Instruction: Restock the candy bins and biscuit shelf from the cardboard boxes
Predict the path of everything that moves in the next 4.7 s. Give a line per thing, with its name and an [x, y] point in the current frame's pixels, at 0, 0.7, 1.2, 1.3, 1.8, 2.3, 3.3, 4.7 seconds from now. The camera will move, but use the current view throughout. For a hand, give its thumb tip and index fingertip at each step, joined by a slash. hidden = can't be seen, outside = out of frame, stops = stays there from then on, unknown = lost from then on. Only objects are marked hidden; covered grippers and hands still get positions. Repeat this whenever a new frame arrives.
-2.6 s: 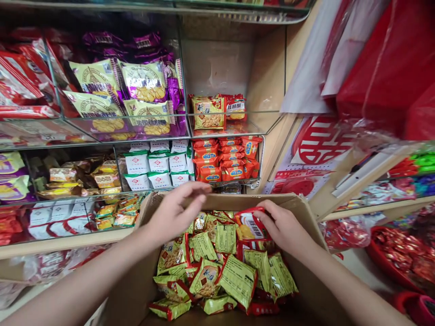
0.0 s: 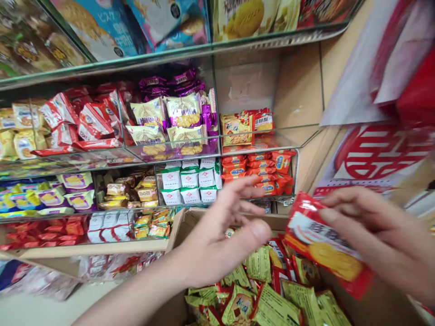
red biscuit packet: [326, 243] [316, 130] [262, 123] [261, 123] [258, 126] [263, 124] stops
red biscuit packet: hidden hidden hidden hidden hidden hidden [273, 242] [307, 180]
left hand: [261, 225]/[256, 179] [239, 200]/[240, 187] [240, 220]/[248, 210] [240, 220]/[248, 212] [243, 222]/[246, 216] [250, 227]/[251, 216] [248, 224]/[252, 206] [230, 204]/[234, 189]
right hand: [322, 218]/[317, 208] [313, 145]/[324, 130] [267, 127]/[270, 116] [263, 131]/[267, 118] [260, 128]/[263, 110] [279, 250]/[281, 260] [280, 256]/[277, 238] [319, 178]/[342, 145]

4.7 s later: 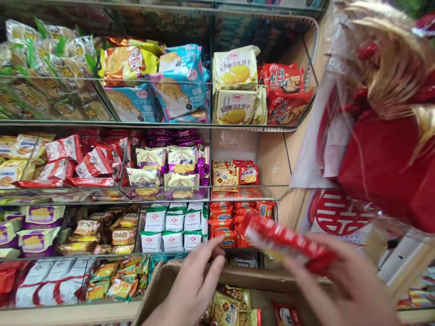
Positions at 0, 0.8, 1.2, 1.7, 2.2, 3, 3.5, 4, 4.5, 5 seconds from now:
red biscuit packet: [287, 243] [247, 176] [249, 176] [251, 178] [251, 178] [251, 178] [251, 178] [251, 178] hidden hidden
red biscuit packet: [287, 316] [287, 316] [287, 316] outside outside [233, 284] [243, 285] [242, 280] [252, 174] [249, 177]
left hand: [218, 260]/[223, 241] [217, 269]/[219, 271] [219, 267]/[221, 270] [225, 268]/[222, 272] [223, 267]/[223, 271] [240, 289]/[235, 270] [228, 267]/[231, 279] [213, 259]/[222, 255] [212, 259]/[216, 267] [213, 260]/[213, 270]
right hand: [295, 243]/[309, 214] [249, 182]/[252, 169] [250, 187]/[254, 166] outside [285, 324]/[282, 317] [247, 286]/[244, 265] [254, 278]/[247, 271] [256, 270]/[257, 244] [257, 175]/[257, 165] [251, 179]/[251, 169]

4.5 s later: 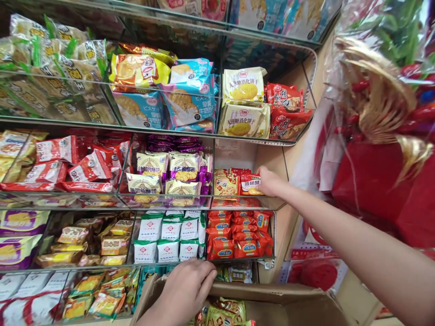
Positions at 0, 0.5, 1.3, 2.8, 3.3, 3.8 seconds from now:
red biscuit packet: hidden hidden hidden [267, 278] [271, 177] [249, 185]
left hand: [212, 271]/[215, 280] [212, 272]/[212, 283] [214, 273]/[211, 282] [256, 249]/[259, 263] [243, 184]/[248, 183] [242, 199]/[240, 175]
right hand: [257, 185]/[257, 175] [250, 189]/[250, 178] [253, 180]/[256, 172] [288, 253]/[278, 255] [281, 187]/[274, 171] [252, 192]/[253, 174]

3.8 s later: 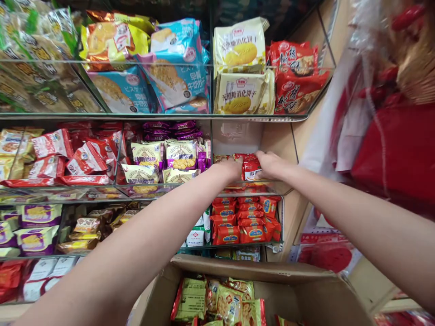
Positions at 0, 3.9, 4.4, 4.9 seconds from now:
red biscuit packet: [252, 169] [259, 186] stops
right hand: [255, 177]/[256, 158] [229, 190]/[229, 171] [226, 181]/[220, 166] [230, 182]/[224, 158]

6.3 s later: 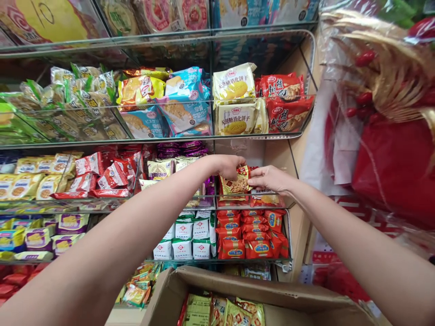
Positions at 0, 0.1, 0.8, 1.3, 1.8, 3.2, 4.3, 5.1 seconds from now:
yellow biscuit packet with red edges: hidden hidden hidden hidden hidden outside outside [248, 274]
left hand: [234, 181]/[244, 170] [235, 180]/[245, 170] [238, 177]/[248, 163] [238, 176]/[248, 161] [233, 188]/[243, 180] outside [225, 298]/[227, 290] [232, 245]/[231, 240]
right hand: [246, 184]/[244, 181] [248, 182]/[246, 178] [253, 182]/[251, 178] [254, 174]/[253, 176] [254, 191]/[254, 191] outside [246, 290]/[243, 303] [265, 258]/[265, 264]

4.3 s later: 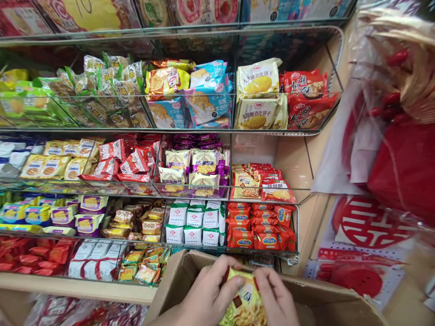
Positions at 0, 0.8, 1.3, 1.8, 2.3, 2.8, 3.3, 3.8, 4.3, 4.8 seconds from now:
yellow biscuit packet with red edges: [245, 301] [260, 258] [256, 261] [250, 179] [246, 185] stops
yellow biscuit packet with red edges: hidden hidden hidden hidden hidden [246, 303] [254, 304] [250, 299] [260, 281] [262, 271]
left hand: [239, 276]/[239, 270] [245, 231]/[243, 228] [234, 229]/[236, 241] [244, 248]/[247, 240] [251, 259]/[255, 246] [250, 246]/[250, 239] [252, 246]/[252, 243] [258, 257]/[260, 250] [264, 260]/[260, 263] [255, 246]/[253, 253]
right hand: [257, 271]/[253, 284] [277, 245]/[275, 251] unknown

